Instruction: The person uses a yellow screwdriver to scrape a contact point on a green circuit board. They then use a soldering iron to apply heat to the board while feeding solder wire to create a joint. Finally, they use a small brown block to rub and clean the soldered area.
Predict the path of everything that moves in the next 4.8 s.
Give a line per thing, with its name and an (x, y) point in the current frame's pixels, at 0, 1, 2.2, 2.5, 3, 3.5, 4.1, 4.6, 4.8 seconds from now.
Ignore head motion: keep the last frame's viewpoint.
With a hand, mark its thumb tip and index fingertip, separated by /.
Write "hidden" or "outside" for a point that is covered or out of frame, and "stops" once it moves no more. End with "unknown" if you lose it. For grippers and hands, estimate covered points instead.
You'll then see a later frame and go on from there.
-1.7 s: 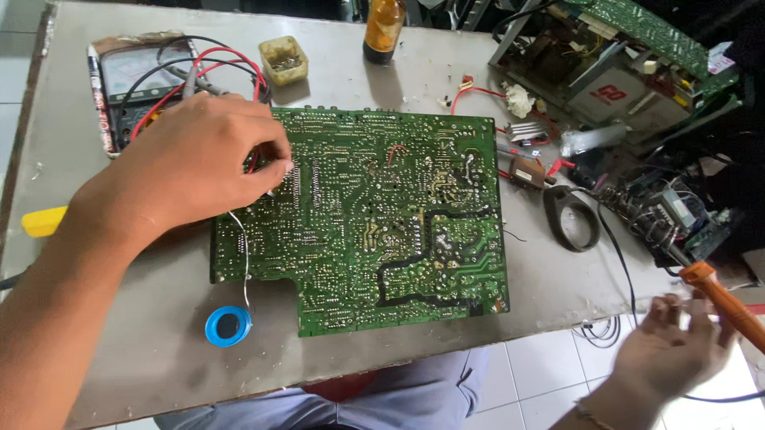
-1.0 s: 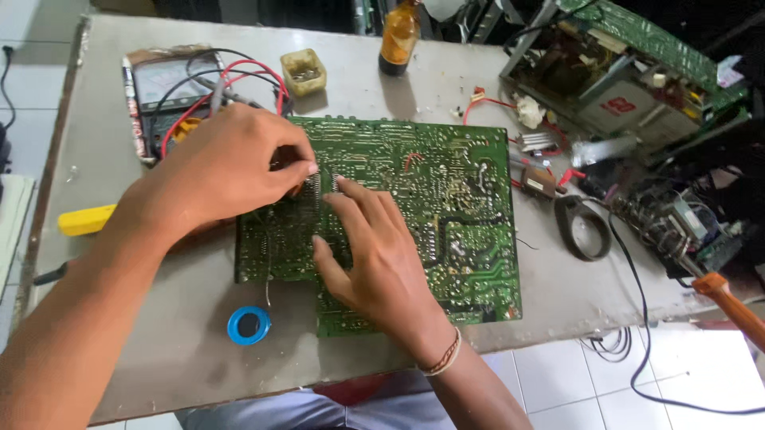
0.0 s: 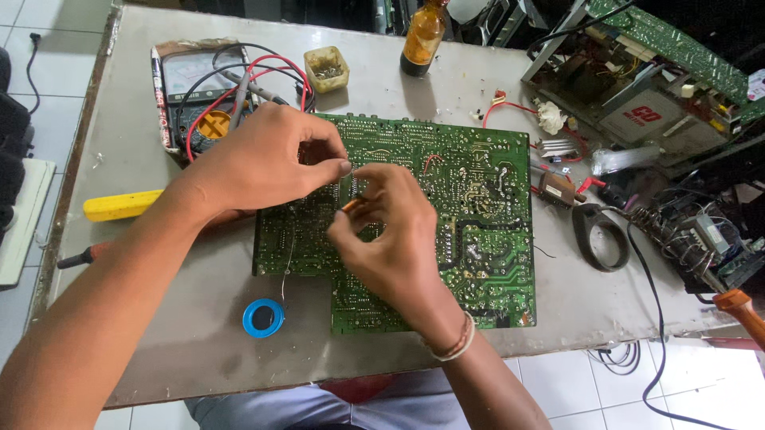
short brown insulated wire piece: (351, 205) (389, 172) (385, 154) (382, 150) (375, 153) stops
left hand: (345, 166)/(336, 176) (384, 173)/(392, 157) (379, 145)/(385, 143) (375, 140)/(383, 141) (367, 142)/(367, 156) (370, 152)/(379, 153) (377, 154)/(376, 159) (373, 147)/(376, 149) (369, 145)/(377, 147)
right hand: (342, 213)/(351, 178) (389, 185)/(376, 188) (387, 161)/(389, 156) (384, 162)/(385, 152) (378, 165)/(379, 155) (384, 161)/(380, 161) (384, 157)/(380, 163) (387, 165)/(382, 169) (387, 168)/(380, 169)

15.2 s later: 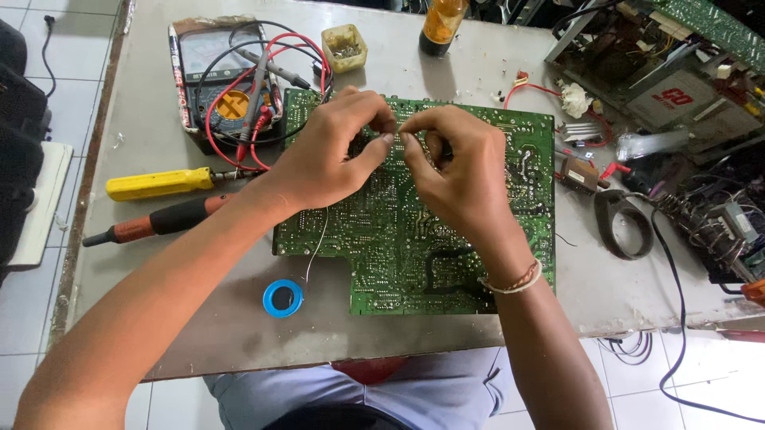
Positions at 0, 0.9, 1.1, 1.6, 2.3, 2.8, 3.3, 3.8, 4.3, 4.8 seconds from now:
short brown insulated wire piece: (400, 133) (402, 138) (398, 139) (408, 130) (408, 122) (402, 130) (408, 139) (408, 144) (411, 146) (407, 152)
left hand: (388, 130)/(391, 137) (391, 129)/(386, 140) (393, 135)/(388, 143) (397, 138)/(395, 148) (388, 135)/(383, 150) (387, 136)/(384, 143) (399, 136)/(398, 140) (403, 144)/(410, 144) (407, 148)/(403, 151) (406, 148)/(400, 151)
right hand: (408, 135)/(400, 132) (408, 143)/(399, 141) (404, 143)/(397, 140) (416, 131)/(410, 132) (414, 131)/(402, 137) (411, 136)/(401, 138) (415, 146)/(411, 140) (419, 147)/(414, 145) (420, 151)/(410, 151) (417, 155)/(405, 154)

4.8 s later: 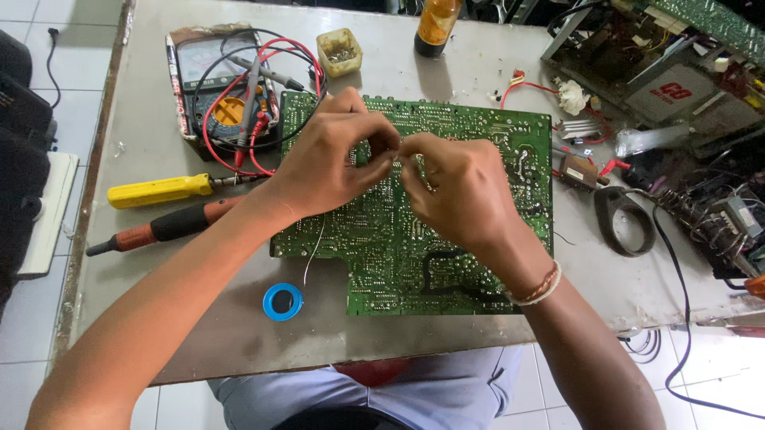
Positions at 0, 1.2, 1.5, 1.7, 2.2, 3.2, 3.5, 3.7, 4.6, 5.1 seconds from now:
right hand: (411, 157)/(399, 156) (410, 156)/(406, 156) (411, 153)/(409, 150) (410, 156)/(407, 153) (408, 163)/(400, 159) (410, 168)/(402, 164) (408, 169)/(398, 163) (411, 169)/(401, 168) (419, 166)/(407, 161) (419, 155)/(419, 157)

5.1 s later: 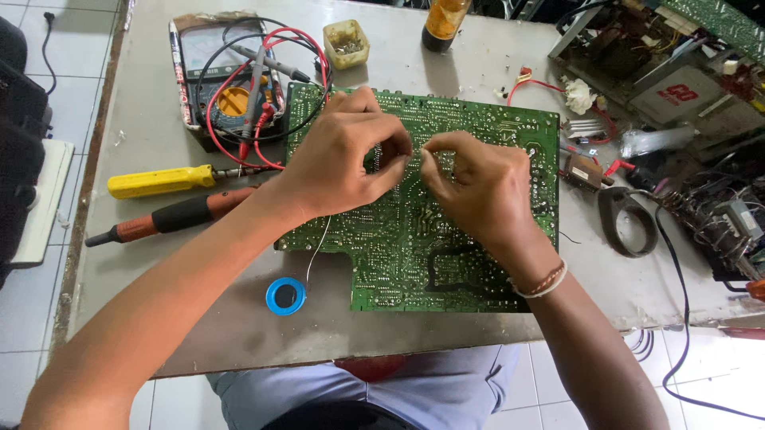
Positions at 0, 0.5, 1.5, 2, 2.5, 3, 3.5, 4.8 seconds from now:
short brown insulated wire piece: (422, 150) (419, 155) (489, 136) (512, 125) hidden hidden hidden hidden
thin bare wire strand: hidden hidden (420, 145) (403, 97) (416, 133) (427, 162) (436, 149) (434, 220)
left hand: (411, 151)/(404, 158) (414, 153)/(404, 161) (408, 138)/(410, 154) (389, 95)/(391, 100) (403, 184)/(418, 149) (417, 164)/(420, 158) (404, 129)/(416, 119) (402, 213)/(417, 212)
right hand: (428, 152)/(429, 153) (425, 152)/(442, 192) (500, 118)/(486, 144) (557, 65)/(537, 83) (574, 82)/(586, 60) (433, 162)/(429, 132) (452, 146)/(450, 148) (443, 242)/(447, 248)

